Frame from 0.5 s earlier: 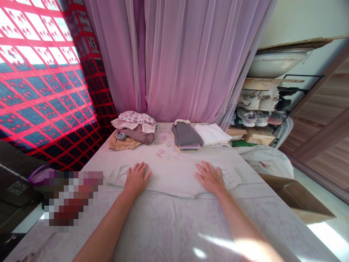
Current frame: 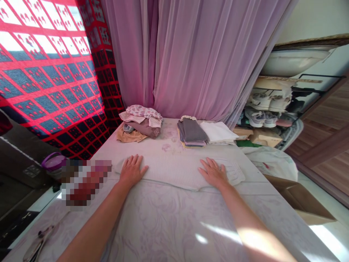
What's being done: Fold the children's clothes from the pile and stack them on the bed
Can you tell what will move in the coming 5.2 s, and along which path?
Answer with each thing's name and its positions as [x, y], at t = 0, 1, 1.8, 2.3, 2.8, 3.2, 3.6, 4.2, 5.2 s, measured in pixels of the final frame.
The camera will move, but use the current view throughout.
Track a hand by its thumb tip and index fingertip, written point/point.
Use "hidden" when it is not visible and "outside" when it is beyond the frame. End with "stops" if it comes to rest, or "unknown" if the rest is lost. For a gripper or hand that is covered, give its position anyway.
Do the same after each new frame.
right hand: [200, 167]/[201, 161] [191, 180]/[188, 171] [185, 189]/[181, 180] [190, 184]/[186, 182] [190, 185]/[186, 185] [191, 185]/[187, 185] [190, 184]/[187, 185] [191, 186]/[188, 185] [188, 182]/[188, 186]

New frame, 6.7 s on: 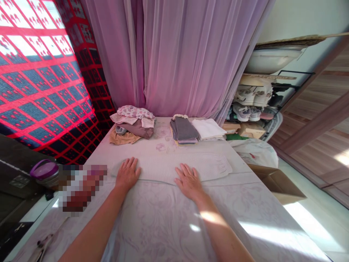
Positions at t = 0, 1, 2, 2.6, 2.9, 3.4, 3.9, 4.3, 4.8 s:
white ribbed children's pants: [170, 168] [171, 169] [174, 170] [174, 168] [182, 167] stops
left hand: [138, 168]/[137, 160] [118, 169]/[114, 166] [119, 165]/[110, 162] [125, 161]/[113, 155] [152, 161]/[146, 150] [169, 167]/[167, 157] [171, 171]/[172, 159] [148, 179]/[146, 169] [148, 176]/[146, 169]
right hand: [176, 178]/[175, 168] [179, 178]/[177, 172] [179, 178]/[177, 172] [179, 179]/[177, 173] [181, 177]/[177, 173] [181, 177]/[177, 172] [182, 175]/[179, 170] [175, 163]/[178, 159] [172, 158]/[176, 149]

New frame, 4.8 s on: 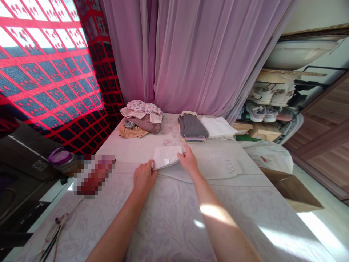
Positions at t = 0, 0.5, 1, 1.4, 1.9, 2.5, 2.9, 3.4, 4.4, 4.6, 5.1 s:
left hand: [154, 170]/[153, 163] [154, 171]/[157, 162] [155, 172]/[159, 163] [154, 173]/[160, 165] [155, 172]/[161, 166] [154, 175]/[162, 167] [157, 177]/[164, 168] [157, 177]/[161, 164] [159, 167]/[161, 163] [166, 159]/[166, 153] [170, 162]/[167, 152]
right hand: [179, 154]/[184, 145] [184, 163]/[188, 153] [182, 158]/[183, 148] [161, 147]/[160, 149] [159, 151]/[156, 149] [156, 149]/[157, 146] [158, 148]/[159, 146] [162, 147]/[162, 146] [185, 162]/[190, 152] [185, 162]/[190, 153] [183, 165]/[180, 156]

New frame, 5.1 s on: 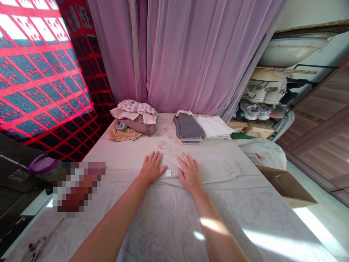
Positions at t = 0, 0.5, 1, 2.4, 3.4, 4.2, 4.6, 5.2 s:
left hand: [165, 166]/[162, 155] [164, 165]/[161, 155] [165, 174]/[161, 162] [167, 177]/[163, 163] [169, 179]/[163, 164] [169, 180]/[163, 163] [168, 177]/[163, 163] unknown
right hand: [180, 169]/[177, 159] [175, 174]/[174, 165] [175, 174]/[174, 165] [179, 177]/[171, 172] stops

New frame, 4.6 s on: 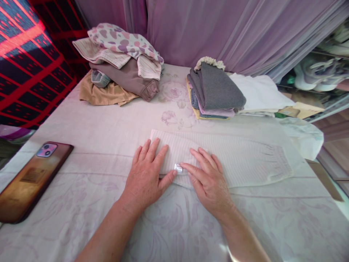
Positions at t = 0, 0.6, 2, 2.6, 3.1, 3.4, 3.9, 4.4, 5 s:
white ribbed children's pants: [215, 160] [215, 160] [215, 160] [215, 160] [215, 160] [215, 160] [209, 162] [207, 160] [207, 157]
right hand: [192, 173]/[180, 164] [193, 172]/[180, 164] [192, 172]/[180, 163] [193, 172]/[180, 164] [196, 169]/[189, 158] [201, 162]/[207, 146] [211, 155]/[209, 143] [205, 156]/[208, 137] [186, 157]/[185, 142]

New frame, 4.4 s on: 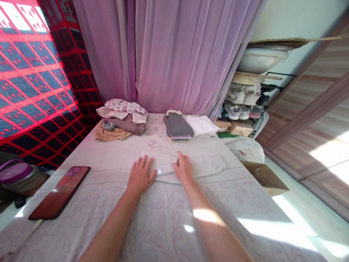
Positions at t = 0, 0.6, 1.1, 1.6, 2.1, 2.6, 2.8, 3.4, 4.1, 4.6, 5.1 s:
white ribbed children's pants: [180, 167] [180, 165] [180, 165] [180, 165] [181, 166] [174, 168] [156, 171] [156, 168] [173, 167] stops
left hand: [155, 170]/[152, 159] [150, 166]/[151, 159] [157, 158]/[157, 151] [145, 155]/[143, 149] [143, 163]/[143, 167] [138, 165]/[133, 166] [114, 161]/[109, 161] [160, 145]/[156, 146] [159, 166]/[159, 157] [165, 161]/[162, 153] [166, 160]/[160, 152]
right hand: [177, 163]/[178, 152] [165, 165]/[165, 157] [165, 166]/[165, 158] [165, 165]/[165, 158] [170, 166]/[167, 160] [184, 172]/[180, 166] [181, 174]/[176, 166] [167, 134]/[157, 138] [187, 159]/[184, 152] [180, 158]/[177, 149] [171, 163]/[170, 156]

